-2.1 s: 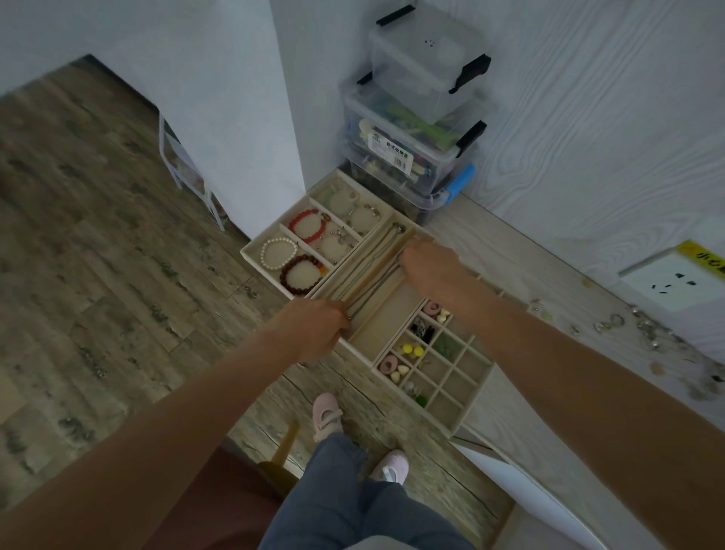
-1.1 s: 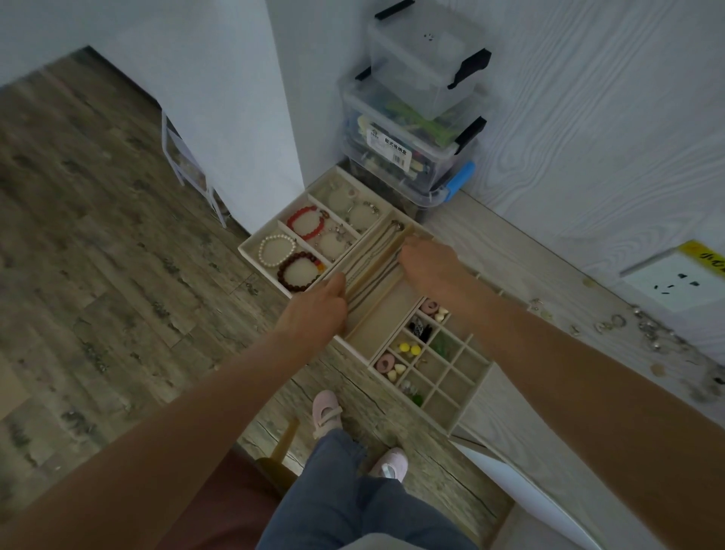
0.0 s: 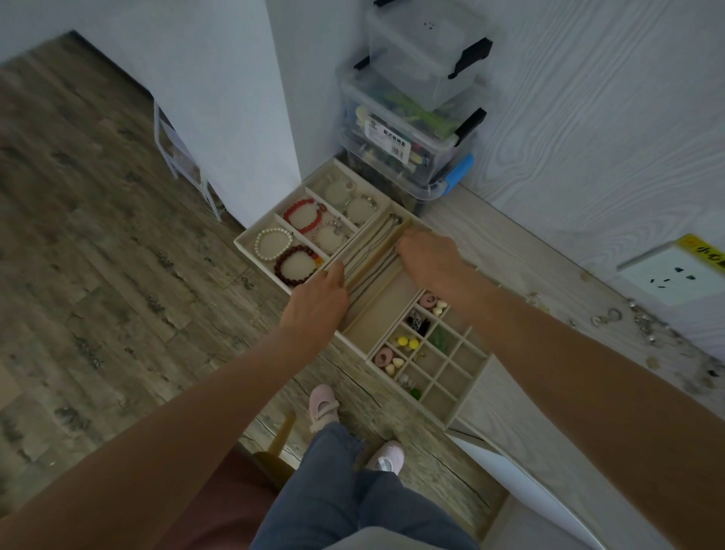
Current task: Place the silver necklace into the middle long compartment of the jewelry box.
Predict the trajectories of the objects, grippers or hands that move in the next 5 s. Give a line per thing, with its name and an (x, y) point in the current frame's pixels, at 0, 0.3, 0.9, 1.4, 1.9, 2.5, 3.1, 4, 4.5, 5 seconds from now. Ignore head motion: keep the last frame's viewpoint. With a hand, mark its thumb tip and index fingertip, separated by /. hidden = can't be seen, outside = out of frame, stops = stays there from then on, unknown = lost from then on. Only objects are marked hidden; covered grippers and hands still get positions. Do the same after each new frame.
silver necklace with round pendant: (373, 279) (375, 280) (375, 278) (375, 276) (397, 267) stops
thin silver chain necklace: hidden hidden hidden hidden hidden (703, 347) (701, 382) outside (694, 287) (667, 287)
left hand: (334, 304)/(333, 294) (339, 304)/(336, 291) (330, 312)/(334, 302) (334, 311)/(336, 303) (409, 279)/(410, 265) (628, 349)/(633, 333) (685, 382)/(693, 379) outside (699, 273)/(702, 263) (645, 261)/(655, 271)
right hand: (411, 248)/(404, 250) (416, 248)/(413, 251) (413, 248)/(406, 248) (417, 249)/(409, 244) (465, 251)/(449, 235) (669, 384)/(675, 352) (699, 392)/(687, 393) outside (711, 288)/(711, 293) (683, 305)/(680, 313)

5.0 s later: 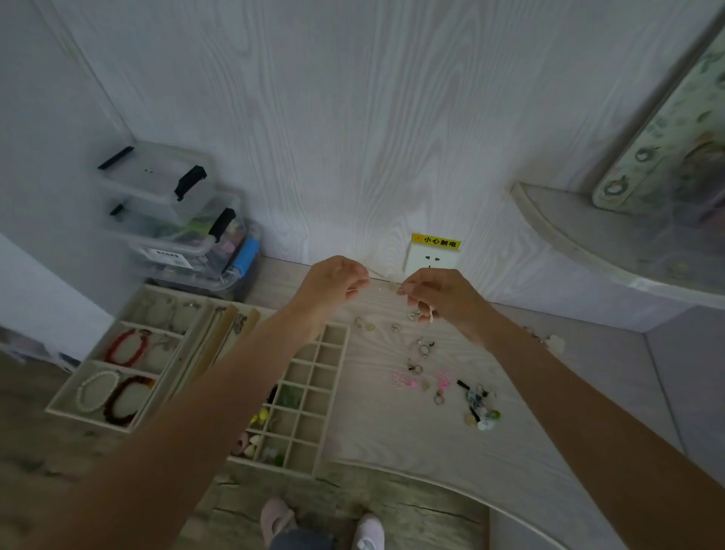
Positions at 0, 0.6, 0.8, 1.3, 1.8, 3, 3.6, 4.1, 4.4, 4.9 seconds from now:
thin silver chain necklace: (386, 281) (387, 281) (388, 282) (367, 280) (294, 311) (231, 361) (231, 363) (236, 360) stops
silver beaded necklace with butterfly pendant: hidden hidden hidden hidden (316, 314) (446, 299) stops
left hand: (362, 271)/(369, 276) (349, 271)/(357, 267) (343, 267)/(349, 265) (313, 275)/(317, 275) (237, 299)/(241, 299) (177, 413)/(187, 419) (191, 419)/(197, 426) (188, 429)/(203, 416) (201, 419)/(208, 408) (185, 419)/(208, 396)
right hand: (401, 288)/(399, 296) (421, 309)/(416, 320) (422, 309)/(421, 324) (410, 289)/(412, 301) (339, 323)/(340, 326) (264, 312)/(261, 317) (255, 316)/(255, 319) (260, 313)/(259, 317) (260, 328)/(255, 327) (265, 331)/(256, 325)

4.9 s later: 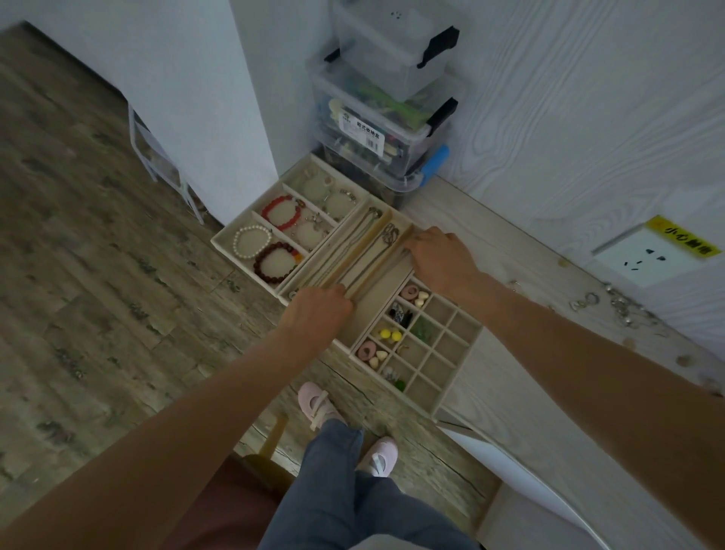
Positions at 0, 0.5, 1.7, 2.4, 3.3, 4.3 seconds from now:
left hand: (326, 305)/(347, 293) (328, 308)/(346, 297) (362, 296)/(361, 297) (589, 316)/(607, 298) (608, 309)/(618, 300) (694, 237)/(703, 264)
right hand: (419, 253)/(408, 242) (405, 257)/(404, 250) (414, 253)/(409, 247) (640, 330)/(636, 310) (654, 341)/(634, 335) (714, 284)/(698, 285)

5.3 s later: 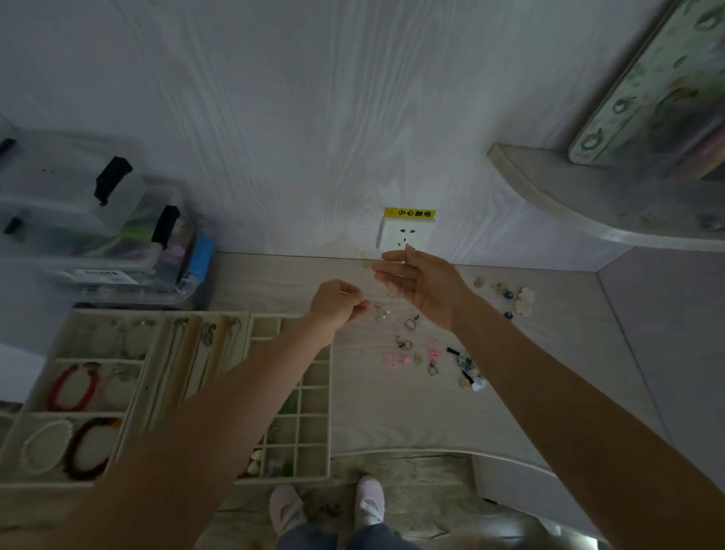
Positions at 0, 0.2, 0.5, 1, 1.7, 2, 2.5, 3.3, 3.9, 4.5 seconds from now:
silver beaded necklace with butterfly pendant: (385, 291) (391, 299) (391, 306) (375, 286) (294, 297) (239, 294) (188, 338) (208, 402) (196, 440) (205, 418)
left hand: (359, 295)/(362, 295) (358, 309)/(364, 310) (390, 302)/(399, 302) (369, 255)/(377, 269) (238, 260)/(246, 268) (165, 266)/(168, 286) (131, 321)/(134, 347) (177, 376)/(188, 389) (146, 427)/(162, 451) (165, 393)/(177, 416)
right hand: (404, 249)/(382, 258) (405, 254)/(383, 261) (405, 256)/(384, 263) (403, 259)/(376, 282) (299, 296)/(297, 305) (271, 305)/(267, 310) (221, 340)/(214, 356) (204, 396)/(201, 419) (196, 443)/(195, 461) (215, 419)/(215, 414)

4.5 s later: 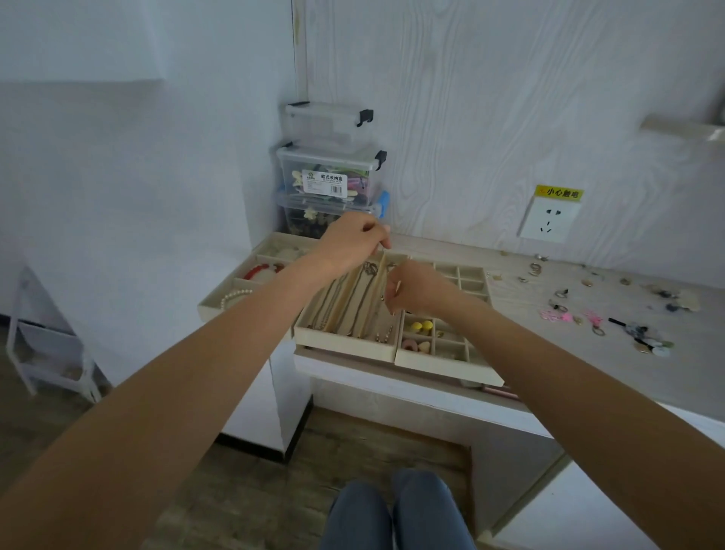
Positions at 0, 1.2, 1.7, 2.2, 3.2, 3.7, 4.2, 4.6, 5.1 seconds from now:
left hand: (387, 227)/(391, 248) (417, 217)/(412, 217) (409, 208)/(406, 208) (411, 214)/(410, 213) (403, 207)/(400, 213) (389, 236)/(392, 242) (405, 244)/(405, 241) (404, 240)/(401, 241) (400, 245)/(397, 246)
right hand: (390, 303)/(388, 303) (403, 233)/(398, 221) (400, 224)/(397, 228) (403, 215)/(401, 224) (399, 214)/(405, 212) (402, 230)/(403, 228) (402, 231)/(399, 230) (401, 239)/(401, 230) (407, 237)/(405, 236)

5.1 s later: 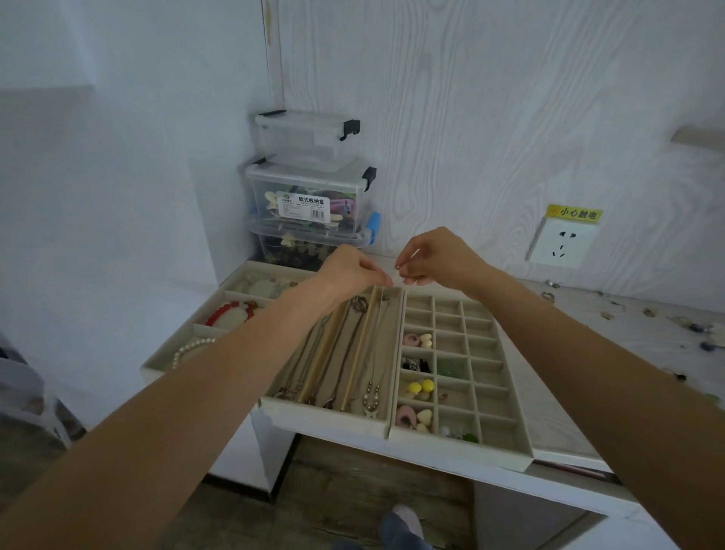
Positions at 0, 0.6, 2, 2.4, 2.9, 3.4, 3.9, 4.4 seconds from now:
silver beaded necklace with butterfly pendant: (379, 349) (379, 356) (376, 372) (375, 376) (378, 371) (375, 395) stops
left hand: (393, 281)/(390, 281) (381, 283)/(378, 294) (353, 338)/(366, 332) (350, 368)/(361, 350) (350, 372)/(364, 362) (340, 373)/(366, 367) (420, 382)/(441, 362) (463, 362)/(466, 346)
right hand: (402, 271)/(400, 268) (400, 275)/(394, 275) (382, 374)/(375, 374) (373, 401)/(364, 395) (381, 392)/(372, 388) (373, 364)/(362, 357) (426, 378)/(425, 368) (465, 372)/(475, 366)

